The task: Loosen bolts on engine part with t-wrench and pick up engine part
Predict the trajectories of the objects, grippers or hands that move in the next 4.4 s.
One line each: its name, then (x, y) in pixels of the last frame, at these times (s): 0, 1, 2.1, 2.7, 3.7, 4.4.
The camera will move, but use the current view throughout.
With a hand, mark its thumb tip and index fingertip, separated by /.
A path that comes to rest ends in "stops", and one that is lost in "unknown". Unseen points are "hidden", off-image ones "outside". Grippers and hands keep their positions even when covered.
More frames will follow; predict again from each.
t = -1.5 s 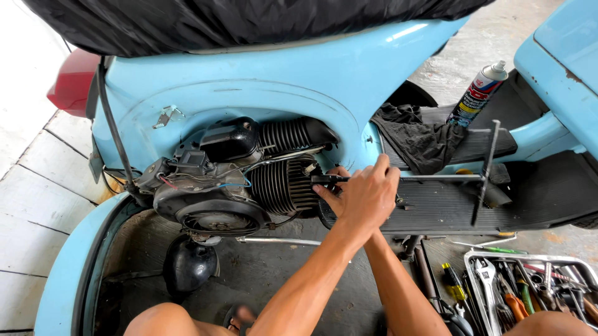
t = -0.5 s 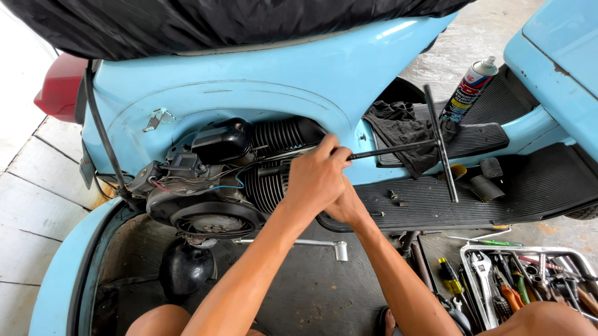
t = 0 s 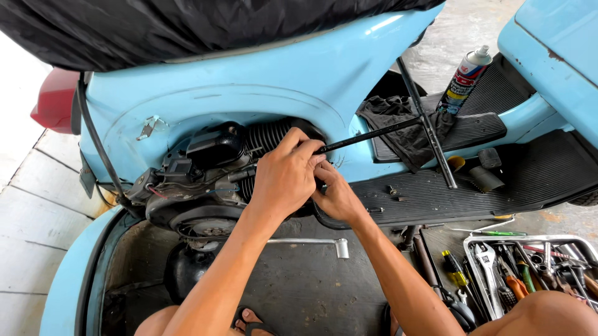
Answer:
black T-handle socket wrench: (350, 141) (322, 148) (295, 139) (320, 137) (327, 149) (425, 166)
long steel cylinder bolt: hidden hidden (317, 180) (404, 208) (405, 215) (405, 215)
left hand: (320, 155)/(320, 151) (293, 160)/(291, 156) (267, 157)/(268, 156) (290, 155)/(291, 155) (309, 162)/(309, 158) (407, 168)/(409, 162)
right hand: (307, 184)/(307, 185) (310, 189)/(309, 181) (331, 181)/(331, 182) (445, 204)/(444, 200) (425, 188)/(420, 173) (454, 155)/(443, 157)

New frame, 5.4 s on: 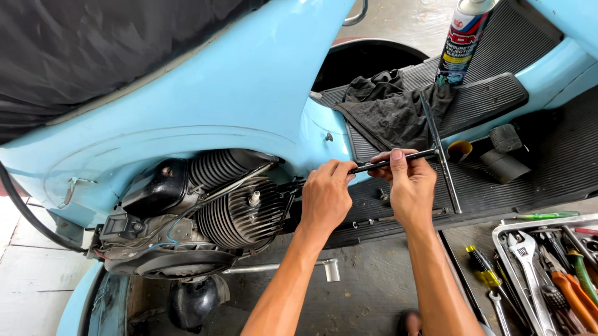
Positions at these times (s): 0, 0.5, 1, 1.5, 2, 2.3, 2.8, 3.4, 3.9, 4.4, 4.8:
black T-handle socket wrench: (374, 165) (392, 172) (389, 181) (376, 183) (363, 177) (361, 174) (359, 169) (361, 170) (357, 174) (355, 172) (362, 171)
left hand: (353, 170)/(355, 166) (339, 175)/(330, 166) (312, 197)/(296, 181) (314, 216)/(313, 211) (317, 188)/(317, 187) (316, 184)/(317, 185) (319, 178)/(322, 180) (320, 178)/(323, 181) (319, 180)/(324, 186) (319, 175)/(325, 179) (321, 173)/(327, 179)
right hand: (400, 150)/(386, 158) (420, 154)/(405, 163) (426, 162)/(410, 171) (410, 165)/(396, 174) (393, 162)/(381, 169) (390, 160)/(381, 164) (385, 157)/(382, 161) (388, 155)/(387, 158) (388, 160)/(387, 163) (388, 155)/(386, 159) (388, 157)/(388, 165)

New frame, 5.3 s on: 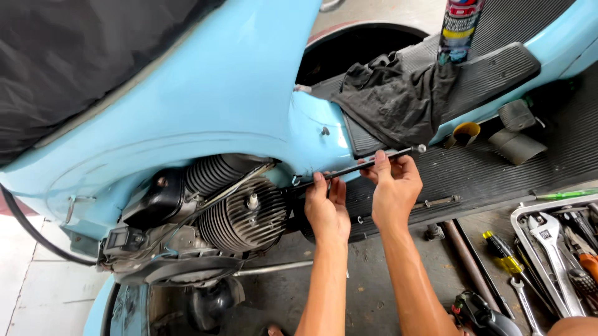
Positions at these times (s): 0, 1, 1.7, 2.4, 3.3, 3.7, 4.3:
black T-handle socket wrench: (355, 168) (373, 156) (355, 153) (352, 154) (354, 157) (354, 155) (349, 153)
left hand: (317, 170)/(322, 176) (329, 161)/(338, 171) (311, 160)/(327, 172) (309, 157)/(325, 171) (315, 164)/(323, 165) (312, 160)/(323, 164) (315, 162)/(321, 160)
right hand: (383, 149)/(382, 155) (405, 135)/(415, 140) (374, 130)/(383, 139) (374, 129)/(385, 142) (381, 135)/(382, 137) (385, 134)/(381, 137) (378, 134)/(376, 133)

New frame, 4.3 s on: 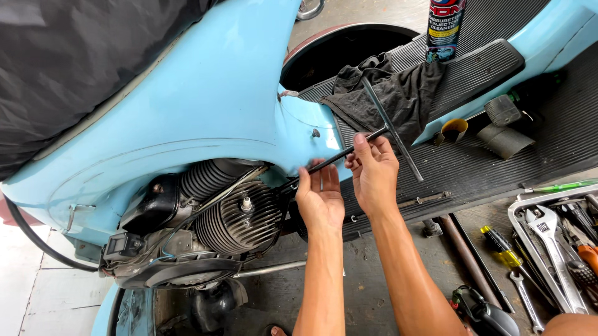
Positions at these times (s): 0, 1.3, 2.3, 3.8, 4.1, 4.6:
black T-handle socket wrench: (336, 157) (351, 160) (419, 139) (397, 144) (394, 114) (398, 116)
left hand: (305, 167)/(311, 165) (284, 204)/(289, 194) (335, 194)/(341, 179) (341, 198)/(339, 190) (384, 196)/(370, 193) (420, 177)/(413, 182)
right hand: (362, 138)/(361, 137) (367, 140)/(360, 121) (431, 123)/(428, 103) (428, 115)/(442, 95) (384, 99)/(391, 89) (390, 104)/(392, 93)

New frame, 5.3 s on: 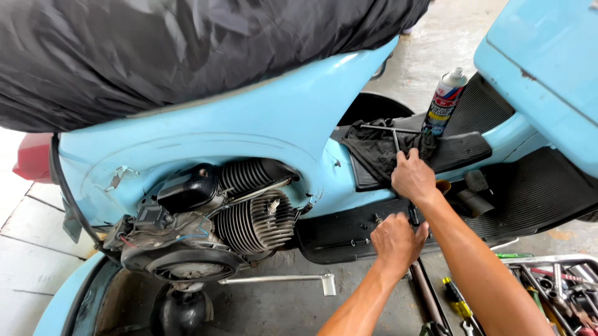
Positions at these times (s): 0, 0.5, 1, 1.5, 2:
finned cylinder head with spark plug: (274, 218) (274, 218) (274, 218) (272, 216) (285, 210)
left hand: (424, 225)/(405, 227) (371, 231)/(367, 240) (246, 235)/(272, 238) (244, 227)/(261, 234) (264, 226)/(278, 233)
right hand: (398, 170)/(402, 159) (390, 187)/(395, 167) (285, 255)/(287, 192) (270, 253)/(274, 187) (275, 250)/(284, 183)

